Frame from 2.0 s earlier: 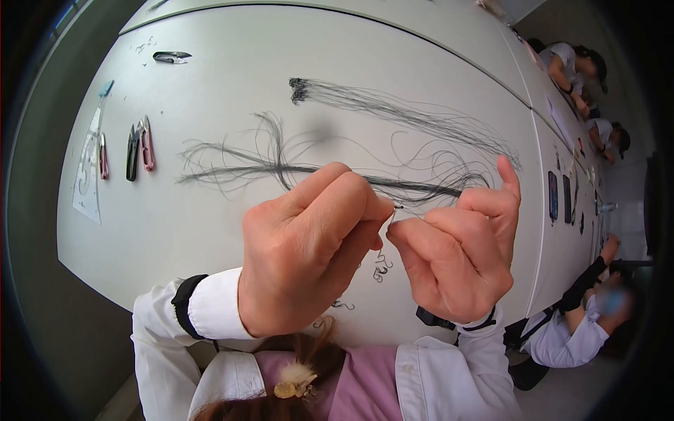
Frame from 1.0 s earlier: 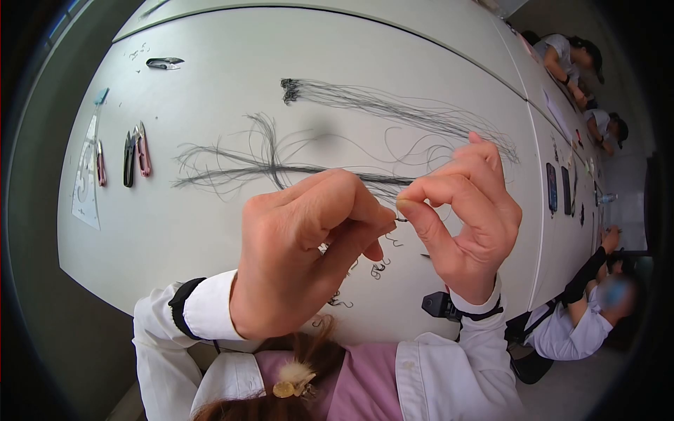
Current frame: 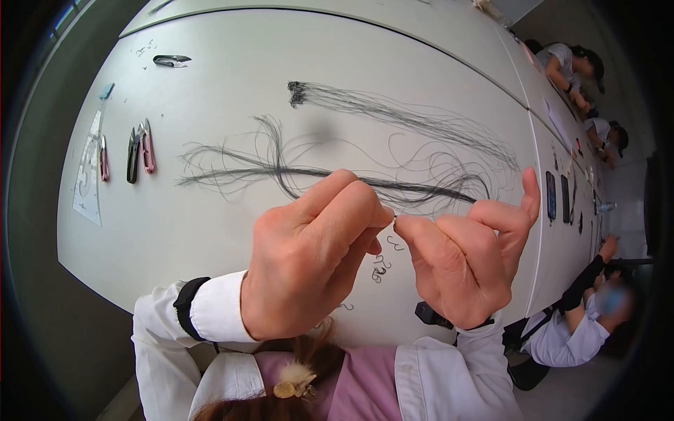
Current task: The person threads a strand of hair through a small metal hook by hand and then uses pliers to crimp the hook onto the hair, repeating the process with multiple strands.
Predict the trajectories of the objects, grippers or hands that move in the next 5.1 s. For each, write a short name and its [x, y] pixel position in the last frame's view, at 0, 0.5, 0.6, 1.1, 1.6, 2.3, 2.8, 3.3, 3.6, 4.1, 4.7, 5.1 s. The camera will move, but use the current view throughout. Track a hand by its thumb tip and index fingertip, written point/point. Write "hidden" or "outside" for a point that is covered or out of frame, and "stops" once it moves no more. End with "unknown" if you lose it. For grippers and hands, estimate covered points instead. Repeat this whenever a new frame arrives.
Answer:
small metal hook: [395, 215] [404, 225] [403, 223] [398, 213] [390, 196] [364, 155] [339, 126] [391, 182] [394, 192] [394, 198] [407, 229] [402, 238]
single dark hair strand: [396, 218] [404, 218] [402, 218] [400, 214] [393, 198] [350, 228] [295, 259] [397, 188] [397, 191] [396, 196] [412, 224] [405, 236]
left hand: [360, 216]/[368, 223] [369, 226]/[374, 233] [370, 224]/[375, 232] [372, 213]/[376, 215] [370, 197]/[369, 197] [353, 160]/[349, 168] [326, 125]/[326, 132] [371, 185]/[366, 189] [381, 201]/[377, 199] [390, 213]/[379, 208] [393, 238]/[381, 237] [382, 243]/[377, 237]
right hand: [402, 226]/[413, 220] [407, 215]/[424, 207] [408, 217]/[420, 208] [402, 226]/[409, 214] [390, 218]/[399, 215] [344, 308]/[354, 303] [291, 376]/[287, 372] [406, 206]/[422, 183] [404, 192]/[422, 194] [406, 195]/[419, 204] [421, 223]/[438, 217] [415, 242]/[429, 227]

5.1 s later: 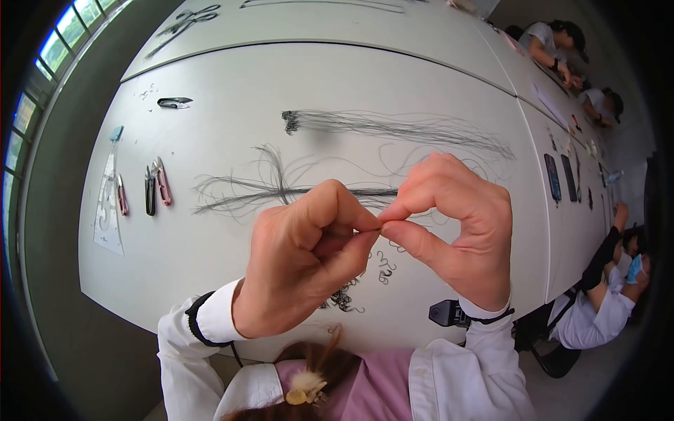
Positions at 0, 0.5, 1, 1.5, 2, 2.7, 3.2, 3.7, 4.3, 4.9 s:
red-handled pliers: [451, 258] [451, 258] [451, 258] [451, 258] [451, 258] [451, 258] [451, 258] [451, 258] [459, 258] [422, 233]
small metal hook: [379, 228] [383, 232] [380, 227] [387, 234] [317, 157] [288, 130] [284, 128] [353, 204] [364, 219] [366, 222]
single dark hair strand: [381, 226] [384, 227] [389, 225] [407, 236] [295, 262] [282, 258] [289, 249] [335, 257] [385, 223] [372, 223]
left hand: [364, 235]/[356, 230] [384, 243]/[361, 240] [372, 233]/[358, 236] [380, 239]/[365, 237] [307, 163]/[304, 164] [280, 130]/[273, 143] [271, 128]/[264, 138] [348, 204]/[333, 207] [356, 228]/[341, 227] [360, 232]/[338, 228]
right hand: [394, 232]/[400, 216] [398, 231]/[408, 225] [403, 231]/[410, 214] [449, 272]/[452, 250] [307, 281]/[301, 259] [311, 373]/[300, 366] [325, 354]/[310, 344] [461, 290]/[474, 244] [463, 260]/[468, 228] [443, 231]/[441, 201]

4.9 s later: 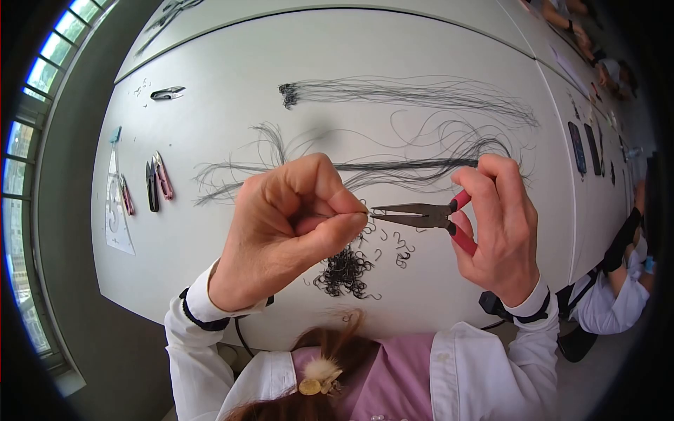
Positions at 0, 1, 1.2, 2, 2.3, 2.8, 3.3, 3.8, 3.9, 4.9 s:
red-handled pliers: [440, 217] [444, 216] [495, 188] [600, 203] [602, 209] [545, 252] [453, 263] [441, 262] stops
small metal hook: [368, 213] [363, 218] [356, 216] [337, 237] [345, 239] [324, 181] [342, 209] [345, 235] [344, 234] [369, 197]
single dark hair strand: [375, 214] [375, 215] [405, 193] [467, 202] [474, 204] [460, 247] [423, 250] [398, 249] [385, 242] [376, 193]
left hand: [361, 224]/[333, 222] [352, 233]/[334, 228] [346, 227]/[326, 227] [341, 243]/[311, 244] [337, 246]/[321, 250] [321, 185]/[309, 192] [333, 226]/[320, 216] [342, 253]/[321, 204] [342, 253]/[318, 197] [353, 198]/[344, 204]
right hand: [465, 213]/[462, 180] [477, 211]/[469, 189] [513, 205]/[512, 186] [598, 218]/[604, 206] [600, 213]/[604, 214] [544, 272]/[557, 250] [443, 290]/[470, 252] [413, 259]/[417, 211] [392, 249]/[388, 201] [391, 197]/[395, 186]

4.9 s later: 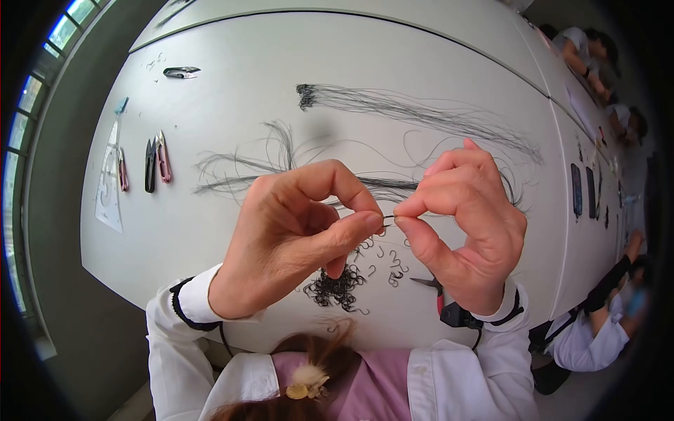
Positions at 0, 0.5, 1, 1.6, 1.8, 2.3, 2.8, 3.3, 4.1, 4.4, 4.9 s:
small metal hook: [388, 219] [389, 216] [381, 213] [381, 222] [379, 221] [379, 219] [381, 223] [381, 224] [388, 239] stops
single dark hair strand: [395, 216] [396, 215] [395, 212] [386, 220] [385, 219] [386, 218] [386, 222] [389, 222] [398, 238] [392, 246] [391, 242]
left hand: [372, 218]/[361, 223] [375, 220]/[365, 221] [368, 209]/[351, 224] [369, 218]/[354, 230] [366, 217]/[355, 228] [367, 214]/[350, 229] [370, 222]/[354, 234] [369, 230]/[352, 235] [367, 251]/[361, 239] [367, 253]/[369, 242] [367, 247]/[376, 242]
right hand: [407, 221]/[415, 212] [404, 223]/[415, 211] [394, 222]/[405, 202] [399, 220]/[399, 212] [395, 221]/[399, 209] [399, 223]/[399, 211] [404, 223]/[397, 215] [394, 235]/[399, 217] [407, 242]/[417, 235] [401, 253]/[413, 244] [398, 248]/[407, 237]

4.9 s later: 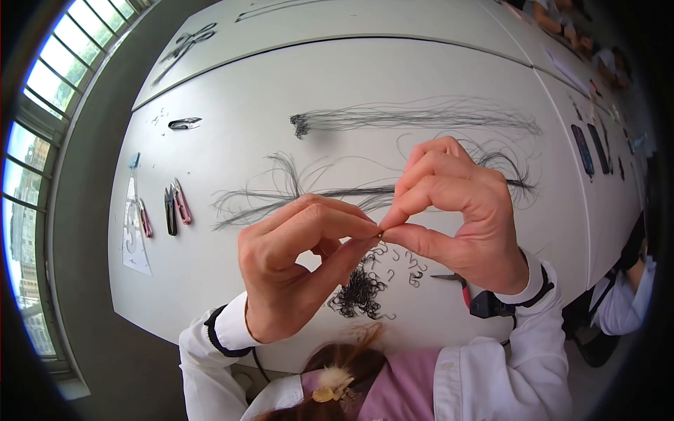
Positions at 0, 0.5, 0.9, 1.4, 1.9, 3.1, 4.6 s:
small metal hook: [380, 234] [379, 235] [301, 172] [296, 136] [304, 127] hidden hidden
single dark hair strand: [383, 232] [382, 231] [384, 166] [437, 127] [433, 118] hidden hidden
single dark hair strand: hidden hidden hidden hidden hidden [298, 178] [405, 176]
left hand: [363, 241]/[367, 233] [366, 240]/[369, 228] [296, 169]/[295, 175] [292, 136]/[289, 139] [300, 124]/[295, 125] [271, 158]/[271, 158] [368, 179]/[359, 189]
right hand: [393, 238]/[396, 224] [385, 232]/[390, 227] [474, 159]/[474, 176] [563, 136]/[567, 140] [548, 117]/[547, 110] [325, 206]/[328, 203] [437, 162]/[439, 171]

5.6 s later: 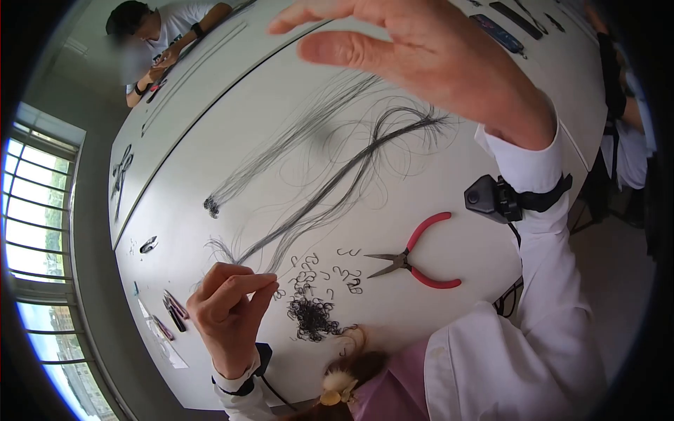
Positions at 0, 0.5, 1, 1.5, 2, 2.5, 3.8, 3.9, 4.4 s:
single dark hair strand: [286, 258] [267, 277] [291, 207] [283, 221] [287, 228] [292, 229] [264, 292] [268, 287] [268, 289]
small metal hook: hidden hidden hidden hidden hidden [299, 269] [266, 296] stops
left hand: [269, 285]/[263, 278] [265, 288]/[259, 287] [274, 281]/[269, 279] [289, 269]/[288, 263] [295, 270]/[294, 265] [295, 271]/[294, 266] [270, 302]/[262, 305] [272, 304]/[262, 303] [266, 298]/[273, 297]
right hand: [318, 77]/[302, 44] [271, 295]/[271, 271] [296, 198]/[304, 194] [286, 211]/[295, 208] [291, 217]/[297, 213] [299, 220]/[305, 213] [265, 290]/[268, 288] [269, 283]/[275, 283] [272, 283]/[270, 280]

